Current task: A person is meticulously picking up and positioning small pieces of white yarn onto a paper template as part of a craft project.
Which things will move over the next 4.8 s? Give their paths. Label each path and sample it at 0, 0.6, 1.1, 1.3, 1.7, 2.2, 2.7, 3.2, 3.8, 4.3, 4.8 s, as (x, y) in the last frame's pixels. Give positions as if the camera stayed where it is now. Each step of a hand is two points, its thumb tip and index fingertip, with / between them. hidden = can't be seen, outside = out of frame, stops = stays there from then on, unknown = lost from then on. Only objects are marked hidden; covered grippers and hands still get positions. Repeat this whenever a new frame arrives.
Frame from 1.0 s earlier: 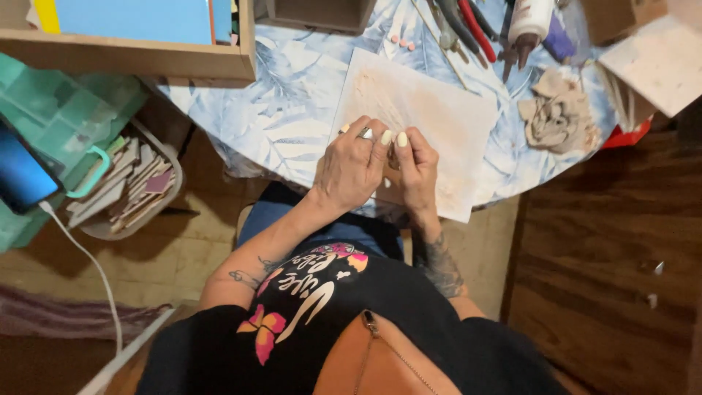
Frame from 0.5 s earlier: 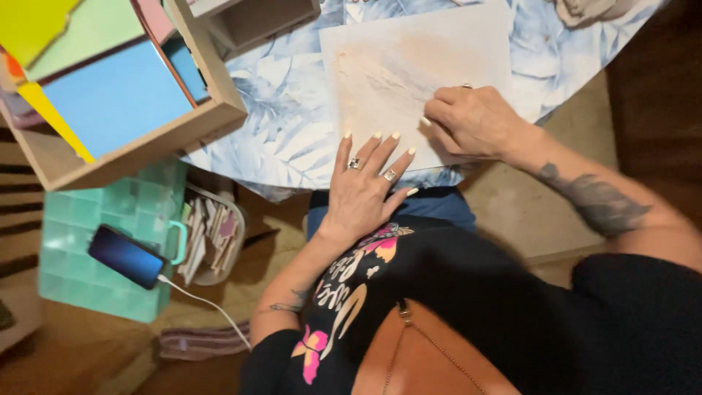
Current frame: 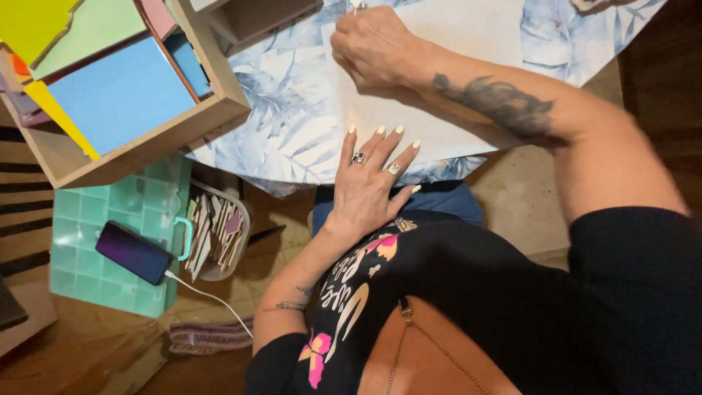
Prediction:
small pale pink craft piece: hidden hidden hidden (406, 121) (387, 123) hidden hidden hidden (420, 131) (399, 135) hidden
left hand: (413, 186)/(415, 145) (410, 189)/(414, 147) (413, 184)/(408, 146) (394, 153)/(385, 120) (384, 139)/(382, 119) (400, 179)/(393, 148) (398, 187)/(392, 147) (398, 189)/(392, 147) (406, 156)/(393, 124) (397, 144)/(397, 127) (406, 180)/(401, 151)
right hand: (346, 55)/(362, 58) (352, 65)/(368, 72) (471, 96)/(477, 83) (404, 113)/(415, 129) (390, 121)/(402, 145) (447, 133)/(457, 132) (411, 129)/(422, 122) (335, 73)/(354, 77) (420, 120)/(428, 134) (401, 130)/(415, 150) (453, 130)/(461, 130)

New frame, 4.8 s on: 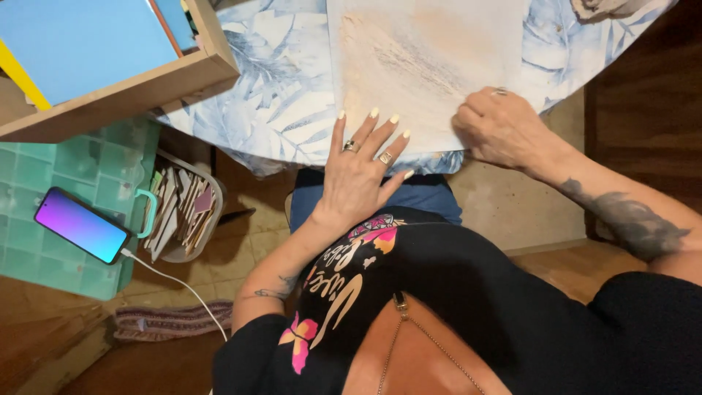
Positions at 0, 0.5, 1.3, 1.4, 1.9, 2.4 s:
left hand: (408, 167)/(406, 136) (402, 176)/(403, 140) (404, 181)/(404, 137) (411, 175)/(404, 134) (410, 130)/(408, 108) (416, 146)/(412, 125)
right hand: (456, 121)/(463, 122) (395, 101)/(406, 99) (462, 131)/(455, 116) (491, 119)/(490, 110) (416, 118)/(427, 140) (447, 122)/(456, 127)

